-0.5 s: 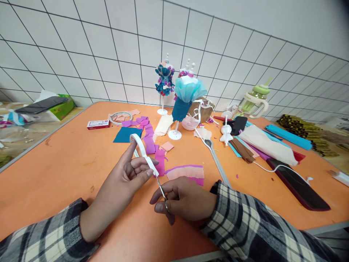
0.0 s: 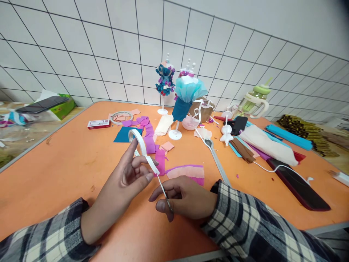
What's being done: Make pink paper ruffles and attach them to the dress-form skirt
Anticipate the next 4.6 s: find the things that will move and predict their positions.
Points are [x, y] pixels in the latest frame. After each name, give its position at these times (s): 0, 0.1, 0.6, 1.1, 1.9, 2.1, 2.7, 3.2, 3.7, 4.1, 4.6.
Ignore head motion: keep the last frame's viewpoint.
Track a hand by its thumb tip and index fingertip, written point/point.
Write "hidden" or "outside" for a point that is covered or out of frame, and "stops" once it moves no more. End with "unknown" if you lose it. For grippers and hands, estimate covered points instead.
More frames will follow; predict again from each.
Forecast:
white tape roll: [137, 143] [139, 142] [139, 143] [141, 145] [136, 142] [134, 144] [143, 146] stops
left hand: [155, 169]/[138, 138] [153, 165]/[137, 138] [156, 165]/[138, 139] [154, 161]/[137, 140] [152, 158]/[132, 136] [155, 162]/[133, 137] [159, 173]/[140, 141] [159, 175]/[140, 141] [160, 174]/[138, 140] [162, 174]/[138, 140] [165, 176]/[138, 141]
right hand: [148, 213]/[151, 207] [148, 211]/[151, 206] [148, 212]/[151, 208] [147, 215]/[152, 211] [150, 217]/[153, 217] [151, 213]/[151, 213] [154, 208]/[154, 212] [153, 210]/[154, 210] [151, 215]/[154, 212] [151, 214]/[152, 212] [152, 216]/[156, 210]

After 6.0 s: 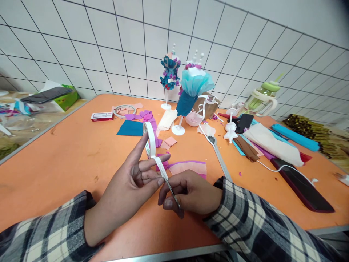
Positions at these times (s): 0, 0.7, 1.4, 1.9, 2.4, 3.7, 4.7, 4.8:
white tape roll: [149, 139] [149, 138] [136, 134] [159, 148] [161, 154] [172, 152] [136, 131] [138, 131]
small metal scissors: [173, 194] [172, 193] [178, 172] [176, 166] [177, 162] [192, 146] [187, 162] [185, 165]
pink and purple layered paper strip: [189, 167] [189, 167] [189, 167] [189, 167] [183, 185] [196, 193] stops
left hand: [168, 176]/[143, 135] [165, 176]/[145, 135] [150, 156]/[132, 128] [166, 162]/[151, 137] [162, 172]/[157, 143] [171, 183]/[176, 157] [165, 168]/[162, 140] [166, 168]/[162, 140]
right hand: [157, 209]/[160, 207] [155, 210]/[160, 208] [161, 191]/[165, 189] [163, 175]/[164, 174] [170, 171]/[169, 171] [178, 151]/[177, 134] [168, 172]/[171, 163] [165, 177]/[168, 166]

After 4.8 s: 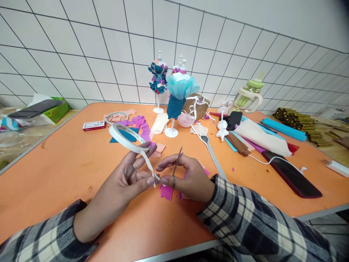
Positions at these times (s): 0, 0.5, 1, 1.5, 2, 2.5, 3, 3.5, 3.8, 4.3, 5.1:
white tape roll: [128, 138] [132, 155] [151, 171] [166, 147] [153, 155] [136, 145] [140, 149] [139, 151] [139, 151] [143, 154] [145, 154]
small metal scissors: [176, 166] [178, 158] [169, 170] [189, 149] [179, 155] [174, 168] [166, 190] [166, 192] [165, 191] [164, 195] [164, 195]
pink and purple layered paper strip: [184, 194] [184, 194] [198, 169] [180, 173] stops
left hand: [157, 171]/[153, 145] [161, 174]/[156, 153] [149, 205]/[156, 198] [152, 167]/[156, 154] [162, 171]/[164, 172] [148, 156]/[146, 147] [144, 164]/[144, 146] [152, 165]/[149, 148] [147, 160]/[145, 146] [158, 172]/[151, 149] [160, 179]/[153, 151]
right hand: [157, 180]/[160, 169] [166, 168]/[166, 168] [156, 183]/[154, 173] [169, 160]/[169, 157] [158, 165]/[158, 161] [156, 185]/[156, 182] [150, 221]/[150, 204] [150, 226]/[150, 210] [150, 227]/[151, 210] [150, 221]/[153, 219] [149, 222]/[158, 226]

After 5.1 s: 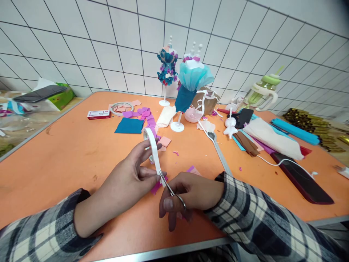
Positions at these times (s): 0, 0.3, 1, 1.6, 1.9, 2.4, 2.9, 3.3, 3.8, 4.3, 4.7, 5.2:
white tape roll: [151, 146] [152, 146] [149, 142] [141, 135] [142, 136] [149, 141] [143, 135] [145, 137] [148, 138] [146, 138] [143, 136] [147, 138]
small metal scissors: [171, 190] [172, 192] [176, 192] [174, 169] [174, 169] [171, 165] [180, 191] [176, 190] [174, 191] [170, 191] stops
pink and purple layered paper strip: [191, 172] [191, 172] [191, 175] [181, 206] [183, 217] stops
left hand: [166, 173]/[160, 144] [166, 176]/[161, 144] [163, 177]/[157, 132] [166, 168]/[143, 123] [167, 168]/[143, 121] [166, 172]/[148, 127] [165, 169]/[142, 118] [165, 171]/[143, 121] [166, 174]/[149, 124] [170, 175]/[140, 122] [168, 174]/[140, 120] [167, 176]/[143, 123]
right hand: [157, 217]/[163, 220] [158, 218]/[164, 223] [165, 208]/[166, 227] [155, 182]/[162, 179] [155, 180]/[161, 177] [160, 180]/[159, 176] [174, 212]/[176, 216] [165, 223]/[172, 218] [163, 224]/[172, 221] [155, 227]/[165, 212] [153, 223]/[163, 212] [159, 228]/[164, 213]

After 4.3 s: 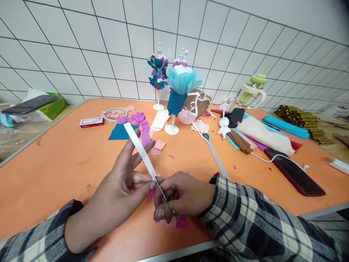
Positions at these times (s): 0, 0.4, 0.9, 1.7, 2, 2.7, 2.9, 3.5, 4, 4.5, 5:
white tape roll: [137, 144] [134, 142] [138, 144] [139, 143] [138, 143] [139, 144] [135, 143] [146, 149] [134, 141] [138, 143] [137, 144]
small metal scissors: [165, 196] [164, 195] [165, 197] [163, 195] [162, 193] [166, 194] [168, 196] [172, 170] [175, 187] [169, 197] [168, 196]
left hand: [162, 179]/[132, 128] [161, 178]/[131, 126] [159, 181]/[134, 129] [159, 181]/[141, 132] [158, 179]/[135, 129] [157, 180]/[140, 131] [156, 177]/[131, 128] [162, 189]/[142, 135] [159, 178]/[133, 124] [160, 180]/[135, 130] [162, 179]/[134, 129]
right hand: [148, 233]/[161, 217] [147, 230]/[158, 217] [152, 234]/[159, 219] [148, 231]/[157, 216] [143, 228]/[157, 216] [154, 232]/[156, 213] [158, 231]/[161, 218] [155, 184]/[159, 180] [166, 210]/[167, 208] [159, 235]/[168, 224] [157, 233]/[168, 222]

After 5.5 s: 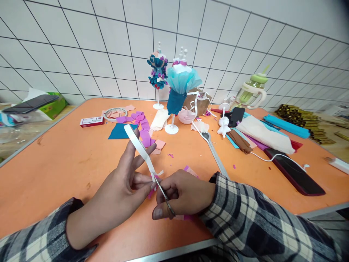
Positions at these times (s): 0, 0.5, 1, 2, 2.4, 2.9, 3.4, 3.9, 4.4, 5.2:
left hand: [159, 178]/[134, 129] [159, 180]/[129, 128] [158, 178]/[131, 128] [157, 179]/[133, 130] [157, 181]/[152, 139] [156, 181]/[145, 135] [156, 183]/[149, 137] [156, 181]/[132, 130] [157, 184]/[136, 131] [156, 182]/[135, 130]
right hand: [149, 229]/[162, 213] [143, 226]/[160, 211] [143, 224]/[159, 211] [144, 223]/[160, 210] [146, 226]/[158, 211] [144, 225]/[157, 210] stops

